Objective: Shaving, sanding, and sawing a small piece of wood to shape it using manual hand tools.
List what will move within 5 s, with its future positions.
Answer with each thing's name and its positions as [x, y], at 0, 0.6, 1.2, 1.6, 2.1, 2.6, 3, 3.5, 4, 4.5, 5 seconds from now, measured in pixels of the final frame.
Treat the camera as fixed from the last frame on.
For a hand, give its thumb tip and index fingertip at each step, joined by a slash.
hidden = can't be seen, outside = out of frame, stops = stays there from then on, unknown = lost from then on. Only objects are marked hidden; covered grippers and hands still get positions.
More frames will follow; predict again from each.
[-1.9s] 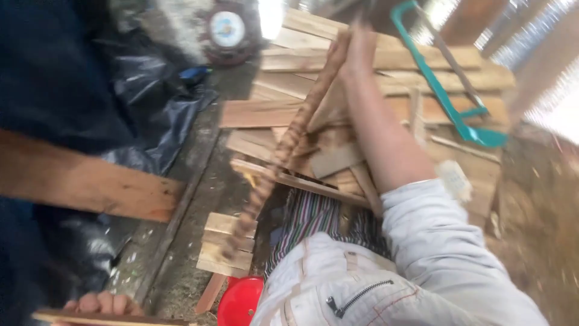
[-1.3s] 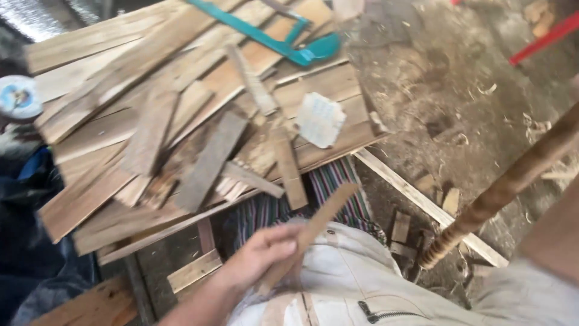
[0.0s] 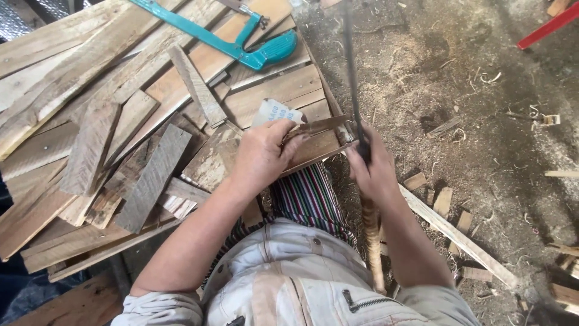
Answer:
hooked machete with long wooden handle: [362, 140] [360, 164] [367, 169] [364, 167] [365, 167] [369, 167] [400, 168] [373, 170] [364, 166] [386, 165] [404, 172]
small thin wooden workpiece: [317, 127] [323, 125] [328, 123] [329, 121] [333, 118] [340, 119] stops
left hand: [303, 139]/[296, 131] [319, 134]/[310, 124] [325, 132]/[314, 124] [328, 129]/[313, 120] [332, 123]/[315, 116] [337, 125]/[319, 118] [334, 124]/[316, 117] [335, 126]/[319, 117] [342, 128]/[324, 119] [338, 126]/[322, 116] [331, 127]/[319, 120]
right hand: [347, 146]/[355, 121] [354, 173]/[354, 173] [362, 175]/[363, 177] [363, 168]/[359, 175] [364, 168]/[362, 174] [370, 170]/[369, 174] [392, 168]/[383, 172] [370, 173]/[365, 185] [365, 172]/[360, 180] [396, 164]/[376, 169] [398, 172]/[386, 177]

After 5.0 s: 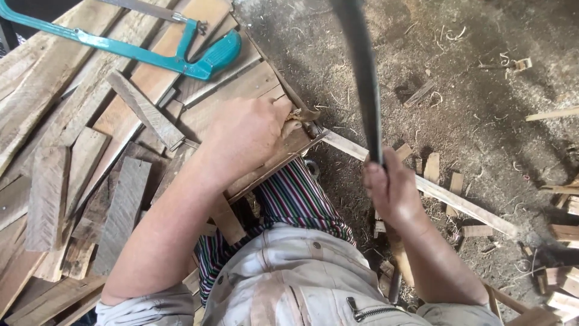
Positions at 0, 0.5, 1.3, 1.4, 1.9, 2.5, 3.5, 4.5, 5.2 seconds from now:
hooked machete with long wooden handle: [375, 154] [374, 155] [339, 153] [345, 147] [340, 145] [336, 150] [357, 154] [355, 151] [359, 148]
small thin wooden workpiece: [299, 116] [300, 118] [298, 124] [301, 117] [298, 117] [297, 117] [303, 123] [301, 125] [297, 128]
left hand: [286, 126]/[273, 122] [290, 130]/[273, 121] [294, 132]/[275, 123] [294, 130]/[274, 122] [293, 135]/[272, 124] [293, 130]/[274, 122] [291, 134]/[279, 122] [292, 138]/[279, 130] [289, 140]/[274, 131]
right hand: [369, 156]/[360, 162] [366, 157]/[359, 167] [340, 158]/[343, 161] [348, 154]/[343, 161] [346, 157]/[344, 158] [341, 156]/[336, 169] [355, 155]/[353, 164] [358, 160]/[358, 166] [350, 157]/[362, 160]

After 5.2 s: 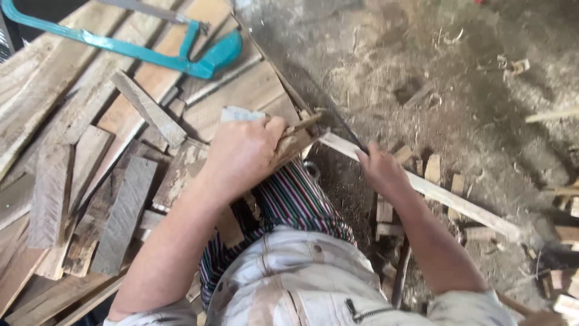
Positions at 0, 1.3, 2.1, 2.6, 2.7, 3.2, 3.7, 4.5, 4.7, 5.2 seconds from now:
hooked machete with long wooden handle: [360, 147] [342, 163] [343, 155] [351, 161] [343, 158] [342, 160] [343, 162] [347, 158] [351, 160] [354, 151]
left hand: [289, 138]/[274, 130] [280, 140]/[268, 135] [284, 131]/[268, 130] [284, 131]/[268, 132] [287, 133]/[269, 132] [288, 135]/[270, 133] [286, 134]/[268, 135] [281, 130]/[264, 132] [280, 130]/[264, 133] [287, 132]/[265, 130]
right hand: [351, 155]/[363, 159] [340, 174]/[342, 171] [340, 166]/[346, 173] [352, 167]/[349, 172] [340, 166]/[346, 167] [344, 164]/[343, 171] [353, 170]/[352, 177] [342, 170]/[346, 173] [353, 164]/[354, 169] [352, 161]/[345, 170]

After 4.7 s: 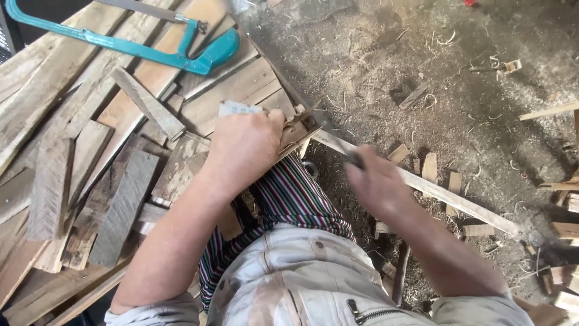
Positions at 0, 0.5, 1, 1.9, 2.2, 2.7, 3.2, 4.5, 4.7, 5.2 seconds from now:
hooked machete with long wooden handle: [351, 158] [354, 148] [338, 149] [341, 151] [362, 154] [346, 160] [380, 159] [355, 144] [346, 152] [345, 147]
left hand: [280, 126]/[265, 129] [288, 127]/[265, 126] [292, 127]/[273, 126] [288, 125]/[270, 123] [280, 126]/[266, 124] [284, 127]/[268, 127] [286, 128]/[265, 128] [278, 131]/[261, 125] [278, 132]/[263, 123] [285, 137]/[275, 127]
right hand: [353, 160]/[354, 166] [353, 158]/[345, 167] [345, 159]/[344, 159] [346, 158]/[340, 167] [358, 160]/[357, 164] [349, 162]/[350, 174] [371, 169]/[363, 173] [356, 147]/[354, 157] [344, 156]/[348, 162] [348, 152]/[350, 158]

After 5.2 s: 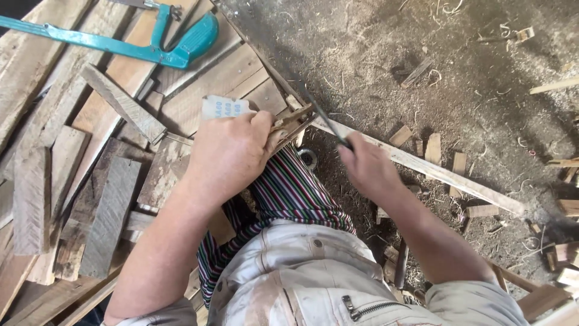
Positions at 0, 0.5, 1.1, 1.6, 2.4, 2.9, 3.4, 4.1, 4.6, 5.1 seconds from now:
hooked machete with long wooden handle: [342, 141] [338, 140] [344, 143] [353, 140] [347, 148] [334, 145] [299, 133] [321, 137] [302, 153] [365, 130]
small thin wooden workpiece: [289, 119] [287, 123] [289, 125] [286, 124] [283, 121] [289, 166] [274, 132] [302, 145] [272, 178] [258, 157]
short brown wooden slat: [219, 226] [219, 226] [219, 226] [219, 226] [219, 226] [219, 226] [179, 223] [172, 221] [162, 204] [162, 204]
left hand: [277, 135]/[266, 125] [276, 137]/[263, 127] [276, 134]/[263, 131] [273, 139]/[260, 129] [274, 139]/[256, 130] [263, 192]/[254, 177] [207, 211]/[197, 203] [204, 227]/[192, 213] [242, 215]/[213, 173] [238, 173]/[238, 162]
right hand: [345, 147]/[348, 152] [344, 148]/[345, 155] [344, 145]/[346, 147] [349, 145]/[354, 154] [348, 159]/[352, 158] [307, 163]/[314, 157] [283, 148]/[287, 139] [308, 151]/[306, 135] [290, 170]/[289, 156] [339, 140]/[342, 121]

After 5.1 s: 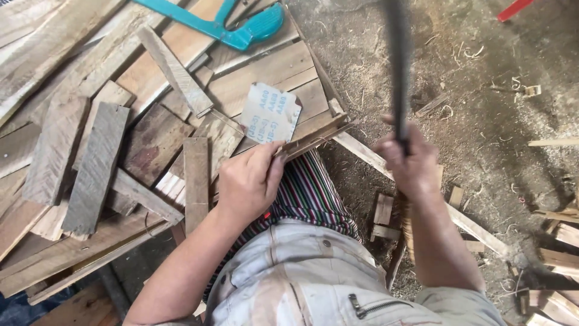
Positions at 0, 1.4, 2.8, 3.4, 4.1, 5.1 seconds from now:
hooked machete with long wooden handle: [401, 136] [358, 153] [340, 155] [357, 150] [359, 153] [360, 156]
small thin wooden workpiece: [303, 142] [325, 130] [330, 128] [323, 131] [328, 126] [323, 128]
left hand: [282, 154]/[283, 143] [311, 151]/[302, 137] [311, 147]/[297, 136] [310, 149]/[299, 135] [309, 150]/[302, 132] [304, 151]/[302, 129]
right hand: [374, 141]/[379, 124] [355, 163]/[361, 165] [352, 168]/[357, 169] [358, 159]/[362, 163] [364, 166]/[366, 171] [361, 159]/[368, 165]

